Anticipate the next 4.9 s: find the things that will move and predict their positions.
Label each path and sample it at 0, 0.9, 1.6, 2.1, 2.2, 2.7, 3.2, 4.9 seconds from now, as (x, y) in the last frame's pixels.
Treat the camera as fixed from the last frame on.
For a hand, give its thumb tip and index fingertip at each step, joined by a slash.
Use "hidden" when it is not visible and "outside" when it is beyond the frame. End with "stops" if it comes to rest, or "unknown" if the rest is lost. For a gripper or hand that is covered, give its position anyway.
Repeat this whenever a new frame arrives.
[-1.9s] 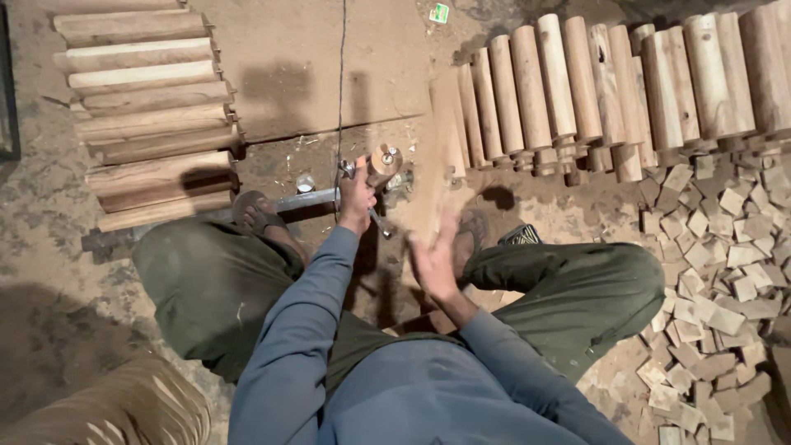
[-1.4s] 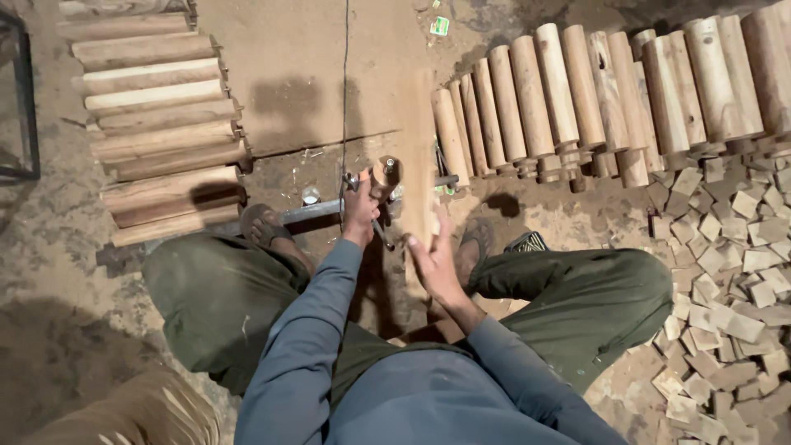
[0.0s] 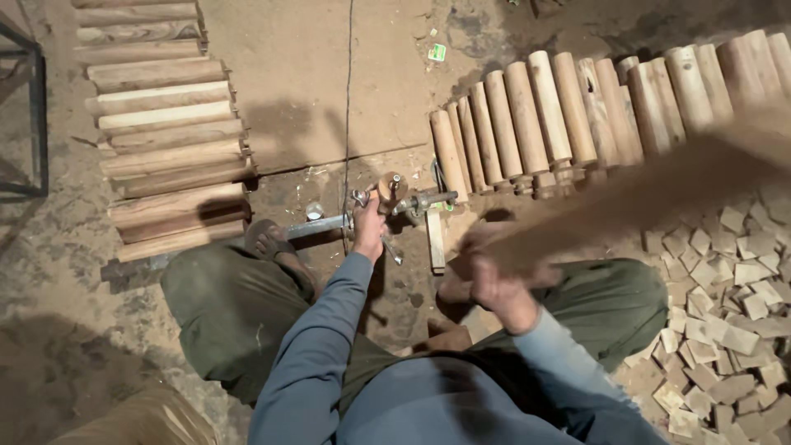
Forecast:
flat wooden plank: (630, 204) (413, 289) (398, 285) stops
short open-ended spanner: hidden (379, 240) (374, 245) (370, 249) (379, 252) (397, 237) (400, 241) (380, 230)
long ring spanner: hidden hidden (452, 229) (448, 238) (448, 241) (446, 232) (453, 205) (419, 255)
metal bolt with nuts: (395, 184) (395, 184) (395, 184) (395, 184) (395, 184) (395, 184) (402, 202) (425, 192)
left hand: (375, 197)/(378, 199) (363, 197)/(371, 218) (373, 215)/(380, 220) (380, 227)/(380, 217) (385, 229)/(382, 215) (397, 220)/(392, 206) (398, 223)/(394, 210) (397, 223)/(386, 212)
right hand: (443, 246)/(461, 207) (415, 289)/(422, 290) (440, 232)/(434, 233) (452, 225)/(444, 232) (450, 227)/(441, 230) (431, 220)/(420, 209) (412, 209)/(411, 209) (423, 258)/(422, 258)

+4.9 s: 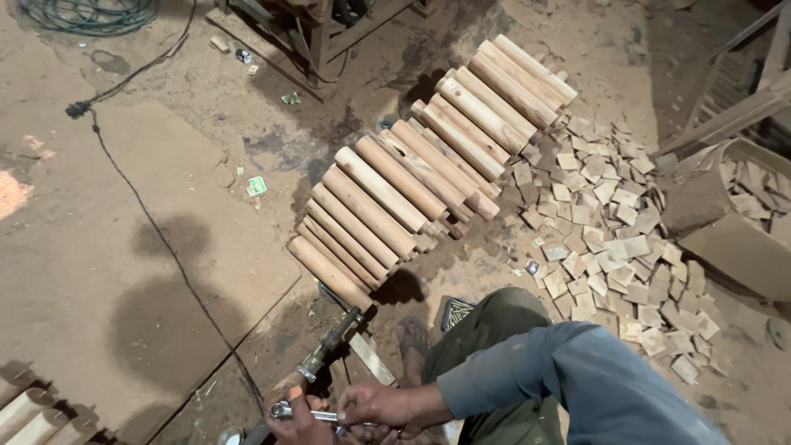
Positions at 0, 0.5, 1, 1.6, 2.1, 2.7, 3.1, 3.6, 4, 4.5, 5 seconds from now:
long ring spanner: (336, 418) (323, 392) (316, 408) (247, 351) outside (328, 357) (327, 371) (326, 392) outside (333, 410) (318, 365)
metal bolt with nuts: (279, 409) (265, 393) (258, 409) (281, 379) (269, 401) (287, 396) (286, 406) (284, 420) (298, 409) (288, 409) (290, 405)
left hand: (300, 389)/(282, 387) (281, 393)/(272, 382) (299, 384)/(253, 380) (298, 384)/(260, 388) (305, 388)/(265, 390) (308, 401)/(266, 396) (316, 392)/(277, 390) (311, 396)/(275, 396) (322, 393)/(288, 394) stops
right hand: (342, 417)/(341, 416) (337, 377)/(336, 378) (350, 413)/(350, 415) (156, 334)/(157, 331) outside (345, 324)/(335, 315) unknown

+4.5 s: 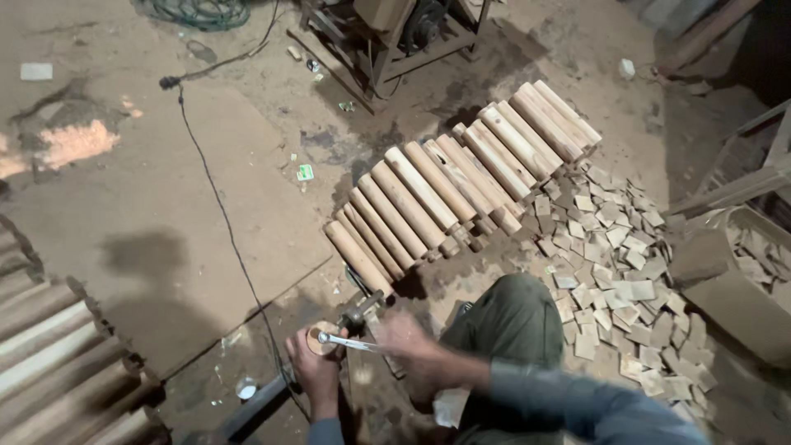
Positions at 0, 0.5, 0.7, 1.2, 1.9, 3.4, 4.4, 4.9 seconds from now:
long ring spanner: (361, 345) (347, 312) (341, 299) (335, 394) (355, 324) hidden (295, 375) (346, 298)
metal bolt with nuts: (323, 336) (318, 342) (316, 345) (325, 352) (313, 335) hidden (321, 326) (324, 336)
right hand: (388, 363)/(364, 345) (195, 314)/(198, 312) (339, 269)/(334, 268) (282, 435)/(258, 436) (387, 317)/(365, 306) unknown

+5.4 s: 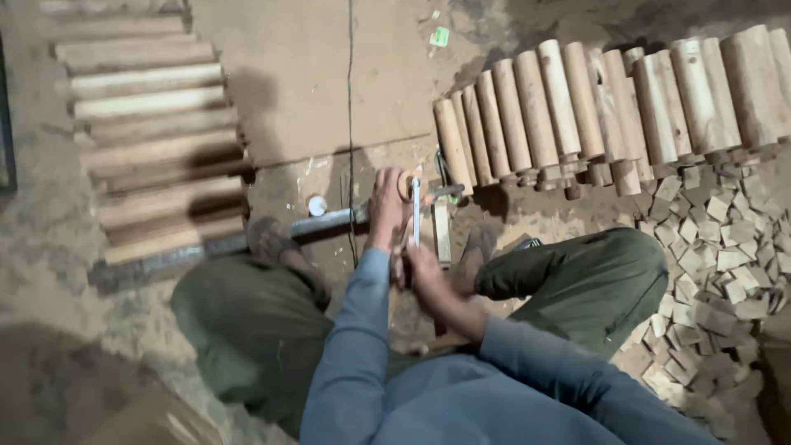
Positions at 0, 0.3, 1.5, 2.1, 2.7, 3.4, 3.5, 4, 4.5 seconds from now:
long ring spanner: (417, 225) (470, 157) (445, 168) (446, 216) (385, 203) (485, 221) (470, 236) (425, 251) (503, 244)
metal bolt with nuts: (415, 182) (418, 185) (420, 198) (423, 189) (429, 189) (450, 196) (448, 198) (430, 205) (430, 185)
left hand: (429, 201)/(402, 177) (428, 202)/(392, 170) (429, 207)/(405, 186) (431, 208)/(407, 182) (434, 201)/(411, 182) (445, 213)/(421, 182) (446, 214)/(422, 183) (422, 217)/(410, 191) (398, 248)/(402, 250)
right hand: (413, 241)/(401, 256) (462, 145)/(458, 177) (458, 162)/(469, 142) (464, 272)/(460, 243) (303, 221)/(280, 204) (507, 228)/(512, 255) (485, 252)/(483, 274) (431, 243)/(409, 252) (506, 213)/(494, 222)

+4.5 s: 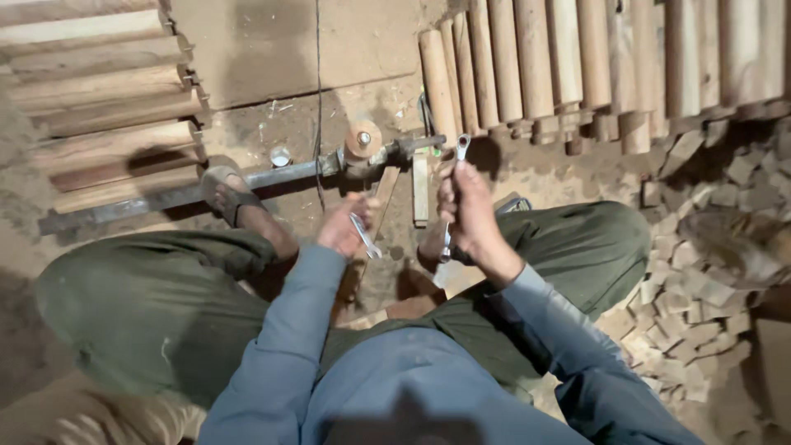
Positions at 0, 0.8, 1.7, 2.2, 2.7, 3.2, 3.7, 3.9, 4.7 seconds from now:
short open-ended spanner: (363, 235) (338, 164) (351, 136) (341, 134) (330, 146) (353, 177) (356, 165) (364, 169) (353, 163)
long ring spanner: (454, 198) (439, 182) (441, 141) (434, 166) (441, 140) (411, 155) (422, 192) (414, 203) (352, 198)
metal bolt with nuts: (363, 138) (363, 138) (394, 157) (387, 155) (356, 141) (356, 141) (343, 136) (343, 142) (329, 137)
left hand: (356, 198)/(362, 200) (339, 158)/(350, 162) (356, 132)/(358, 144) (352, 133)/(356, 129) (341, 148)/(342, 151) (352, 167)/(359, 159) (357, 162)/(364, 160) (360, 157)/(372, 160) (349, 163)/(356, 165)
right hand: (459, 161)/(445, 172) (416, 148)/(410, 164) (387, 171)/(402, 162) (398, 163)/(405, 157) (426, 134)/(421, 135) (413, 151)/(405, 172) (406, 163)/(399, 180) (402, 166)/(396, 168) (359, 161)/(366, 152)

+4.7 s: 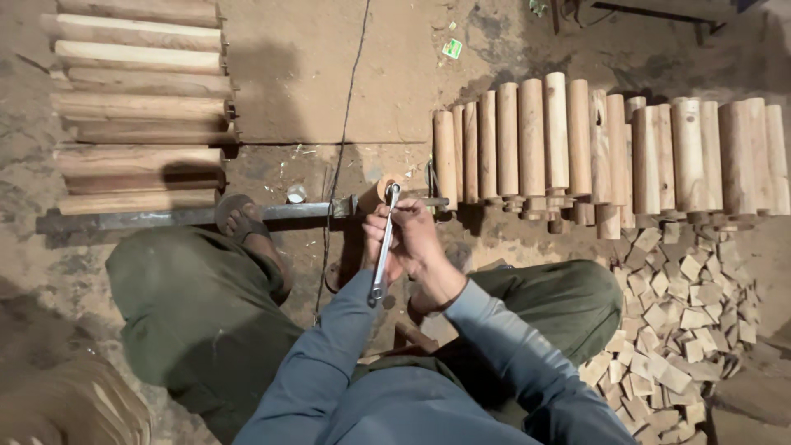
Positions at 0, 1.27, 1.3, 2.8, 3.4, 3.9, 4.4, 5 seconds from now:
short open-ended spanner: (386, 213) (388, 232) (388, 233) (323, 185) (333, 193) (342, 202) (347, 206) (352, 204)
long ring spanner: (384, 244) (428, 214) (429, 209) hidden hidden (350, 241) (352, 242) (358, 241)
metal bolt with nuts: (394, 188) (447, 206) (451, 207) hidden hidden hidden hidden hidden
left hand: (381, 213)/(389, 214) (406, 222)/(396, 233) (407, 223)/(398, 235) (347, 192)/(342, 197) (355, 195)/(364, 217) (354, 196)/(359, 214) (358, 201)/(366, 219) (362, 195)/(371, 217)
right hand: (394, 211)/(401, 204) (456, 209)/(460, 210) (456, 200)/(463, 207) (380, 201)/(376, 192) (386, 215)/(376, 203) (382, 218)/(374, 207) (385, 218)/(385, 211) (381, 223)/(376, 216)

